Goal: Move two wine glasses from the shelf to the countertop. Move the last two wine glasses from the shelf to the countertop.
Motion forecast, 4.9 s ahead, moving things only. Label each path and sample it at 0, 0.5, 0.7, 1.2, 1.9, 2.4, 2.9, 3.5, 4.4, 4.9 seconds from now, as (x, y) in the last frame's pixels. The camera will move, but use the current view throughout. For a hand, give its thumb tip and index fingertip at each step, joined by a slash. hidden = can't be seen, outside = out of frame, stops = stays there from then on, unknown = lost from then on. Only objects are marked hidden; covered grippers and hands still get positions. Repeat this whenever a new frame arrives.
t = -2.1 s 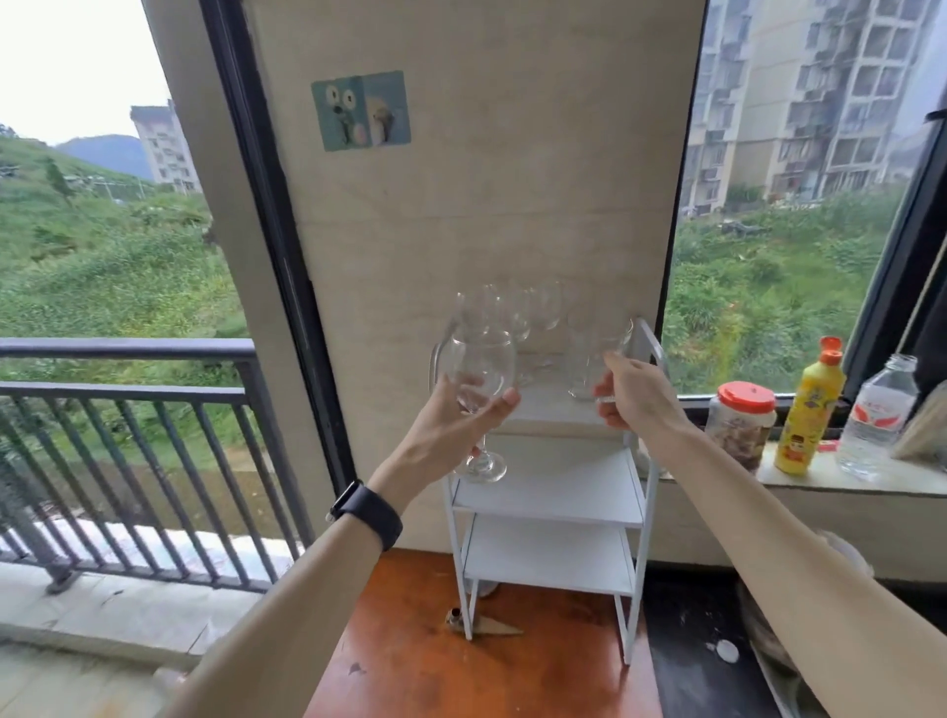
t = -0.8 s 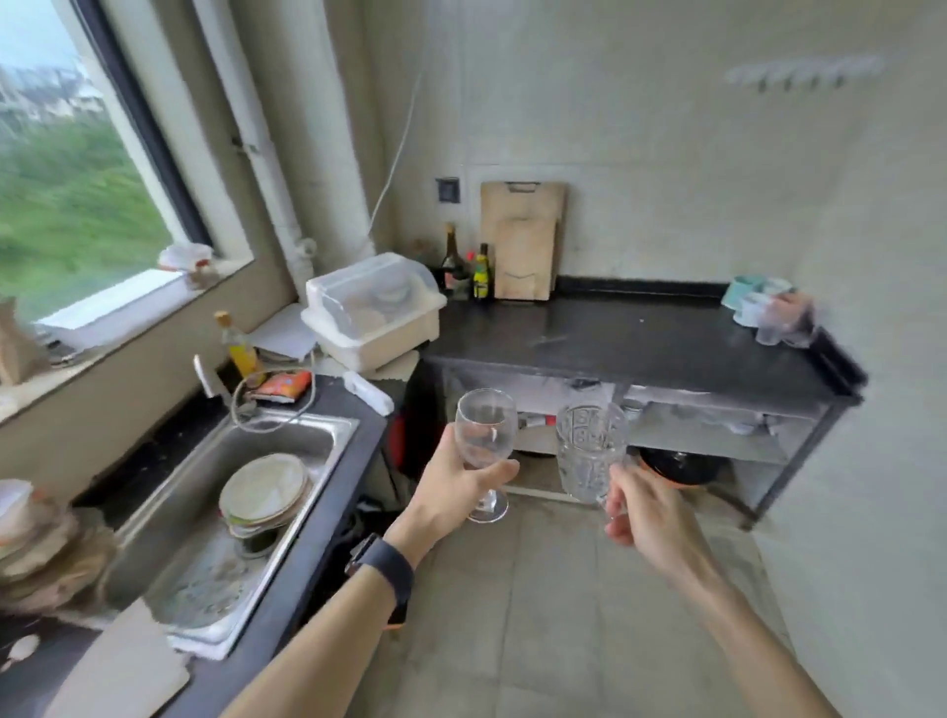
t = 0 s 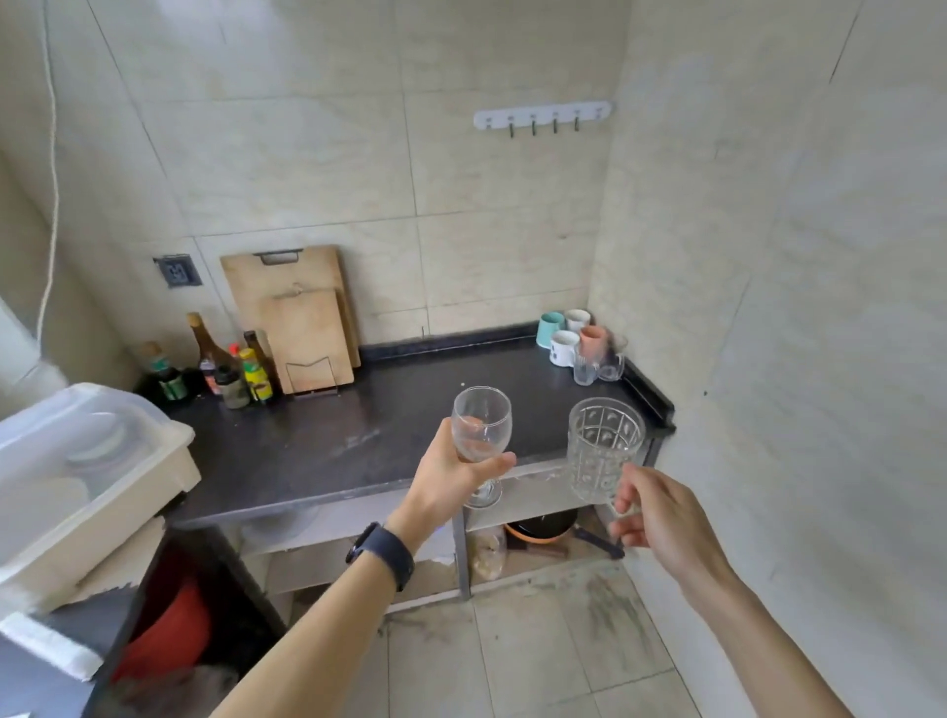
tall clear wine glass: (482, 437) (510, 386) (516, 377) (515, 372) (499, 343) (493, 334) (496, 332) stops
patterned glass mug: (602, 452) (594, 384) (589, 370) (563, 366) (527, 340) (518, 330) stops
left hand: (514, 460)/(484, 431) (540, 383)/(518, 370) (544, 367)/(521, 360) (533, 359)/(510, 352) (510, 331)/(493, 325) (505, 324)/(489, 317) (505, 326)/(491, 316) (496, 334)/(485, 328) (361, 378)/(335, 377) unknown
right hand: (626, 472)/(626, 511) (610, 390)/(612, 409) (603, 372)/(606, 388) (570, 368)/(568, 376) (532, 346)/(525, 347) (521, 335)/(514, 336) (518, 331)/(516, 332) (530, 312)/(528, 313) (415, 326)/(397, 327) outside

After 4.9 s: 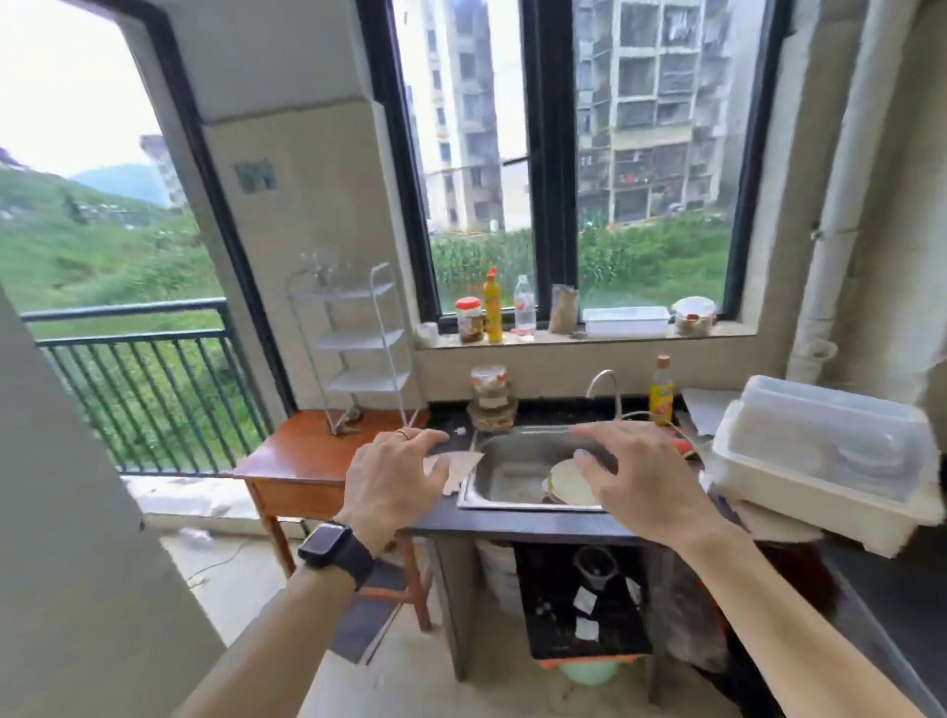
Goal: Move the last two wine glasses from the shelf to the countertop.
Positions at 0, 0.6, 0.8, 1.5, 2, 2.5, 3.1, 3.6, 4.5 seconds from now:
small clear wine glass: hidden (335, 274) (335, 274) (335, 274) (335, 274) (327, 273) (359, 300) (497, 429) outside
small clear wine glass: hidden (352, 269) (352, 269) (352, 269) (352, 269) (348, 267) (377, 307) (500, 483) outside
left hand: (449, 457)/(448, 434) (267, 364)/(271, 351) (270, 341)/(277, 327) (310, 282)/(306, 275) (333, 278)/(330, 275) (326, 269)/(328, 270) (353, 299)/(364, 297) (490, 441)/(504, 431) outside
right hand: (580, 455)/(570, 431) (338, 352)/(336, 339) (334, 328)/(332, 317) (328, 281)/(333, 273) (346, 273)/(355, 267) (337, 271)/(349, 268) (367, 311)/(379, 303) (487, 477)/(513, 478) outside

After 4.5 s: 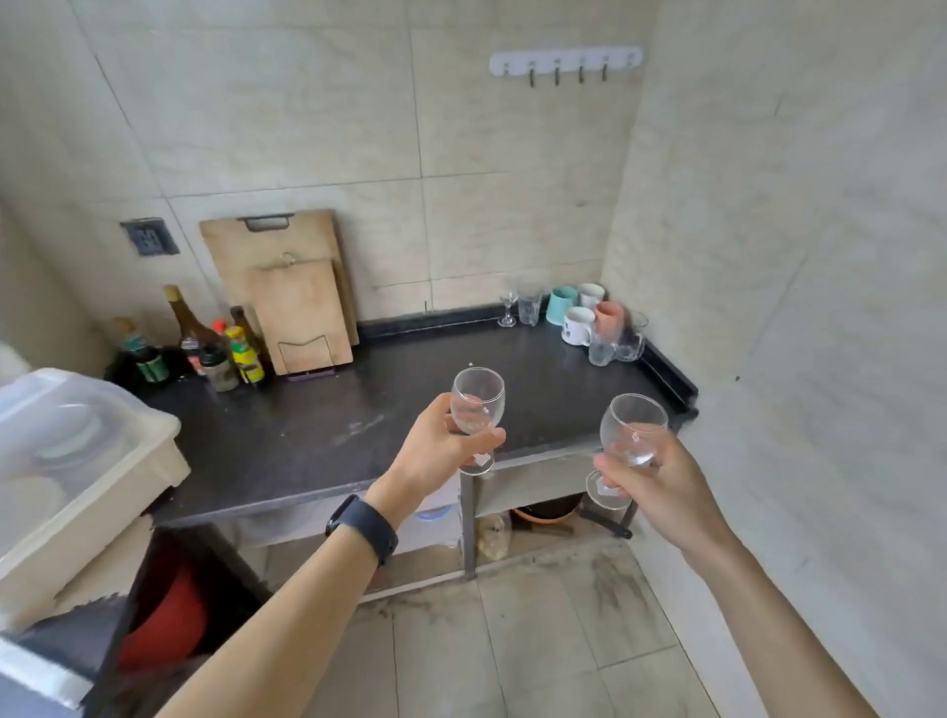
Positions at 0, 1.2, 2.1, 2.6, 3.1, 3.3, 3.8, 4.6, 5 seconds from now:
small clear wine glass: (476, 413) (526, 338) (511, 316) (517, 318) (519, 320) (519, 320) (519, 320) hidden hidden
small clear wine glass: (627, 444) (574, 333) (543, 315) (539, 314) (537, 314) (537, 314) (537, 314) hidden hidden
left hand: (500, 437)/(481, 412) (539, 347)/(524, 340) (522, 320)/(508, 316) (525, 324)/(513, 319) (521, 336)/(506, 328) (516, 335)/(501, 333) (489, 325)/(476, 324) outside unknown
right hand: (597, 460)/(614, 430) (562, 342)/(572, 332) (532, 323)/(542, 316) (530, 322)/(537, 314) (539, 326)/(550, 317) (547, 321)/(549, 319) (535, 301)/(525, 304) outside unknown

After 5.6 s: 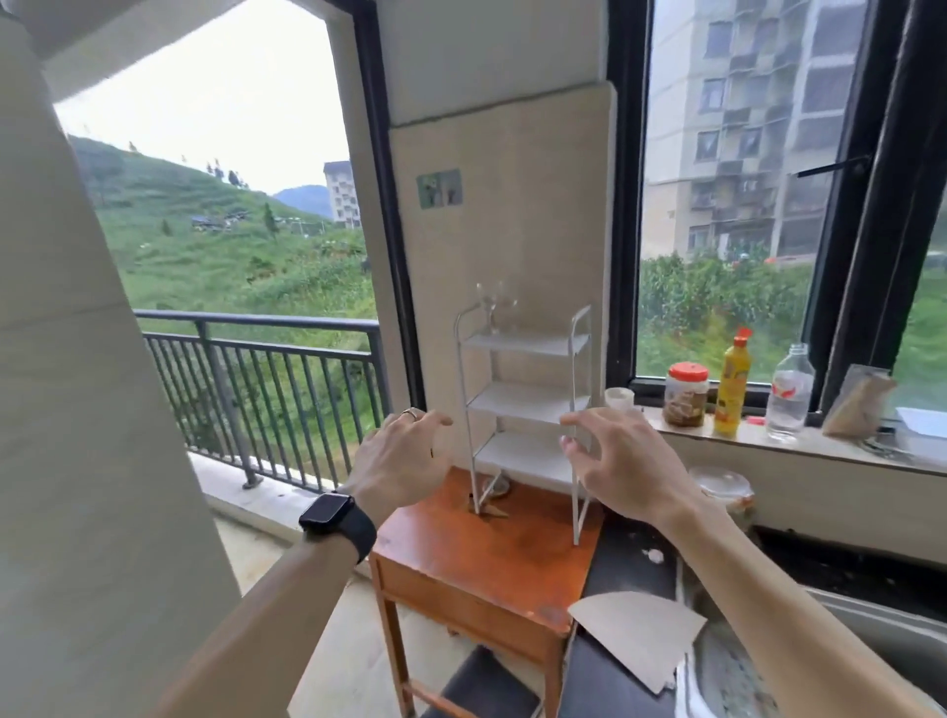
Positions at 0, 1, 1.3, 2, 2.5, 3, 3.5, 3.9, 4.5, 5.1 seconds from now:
small clear wine glass: (487, 306) (487, 306) (487, 306) (491, 307) (532, 347) (771, 593) hidden hidden hidden hidden
small clear wine glass: (506, 303) (506, 303) (506, 303) (519, 304) (556, 352) outside hidden hidden hidden hidden
left hand: (449, 447)/(453, 417) (480, 319)/(482, 303) (486, 330)/(477, 310) (498, 318)/(495, 306) (536, 366)/(543, 353) (764, 635)/(808, 620) unknown
right hand: (566, 441)/(563, 420) (504, 303)/(508, 296) (504, 311)/(517, 308) (506, 312)/(513, 310) (536, 358)/(557, 351) outside unknown

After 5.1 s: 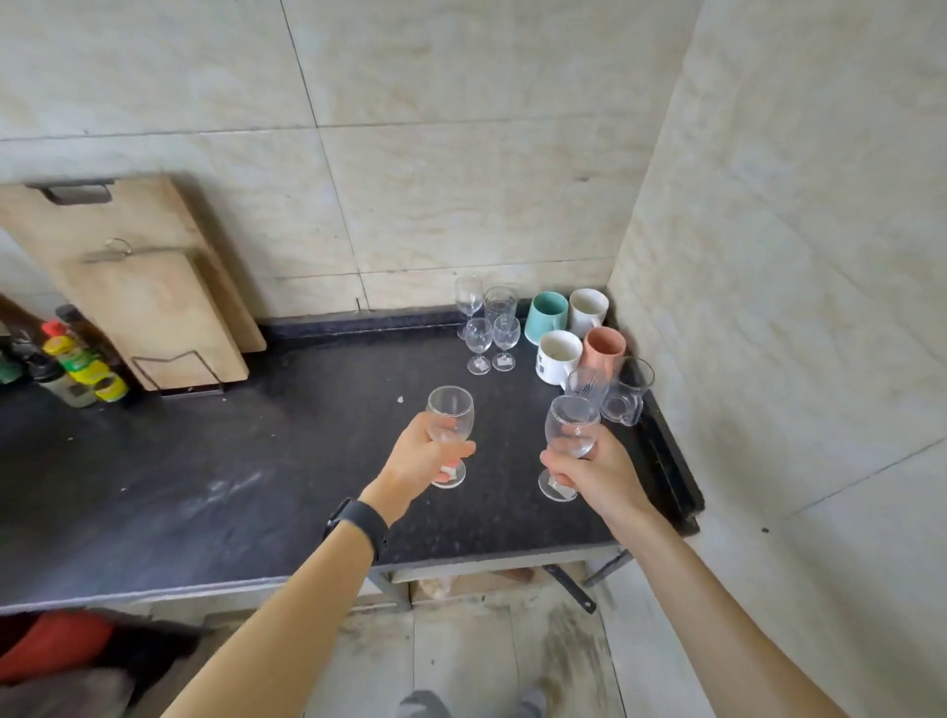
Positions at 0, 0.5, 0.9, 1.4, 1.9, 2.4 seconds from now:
small clear wine glass: (450, 426) (465, 419) (476, 379) (483, 360) stops
small clear wine glass: (568, 438) (537, 429) (530, 391) (521, 357) stops
left hand: (472, 450)/(458, 439) (486, 435)/(458, 419) (491, 396)/(473, 376) (495, 377)/(478, 359) stops
right hand: (543, 460)/(555, 441) (513, 441)/(533, 426) (507, 400)/(530, 388) (503, 372)/(517, 359) (499, 370)/(511, 354) (506, 379)/(515, 354)

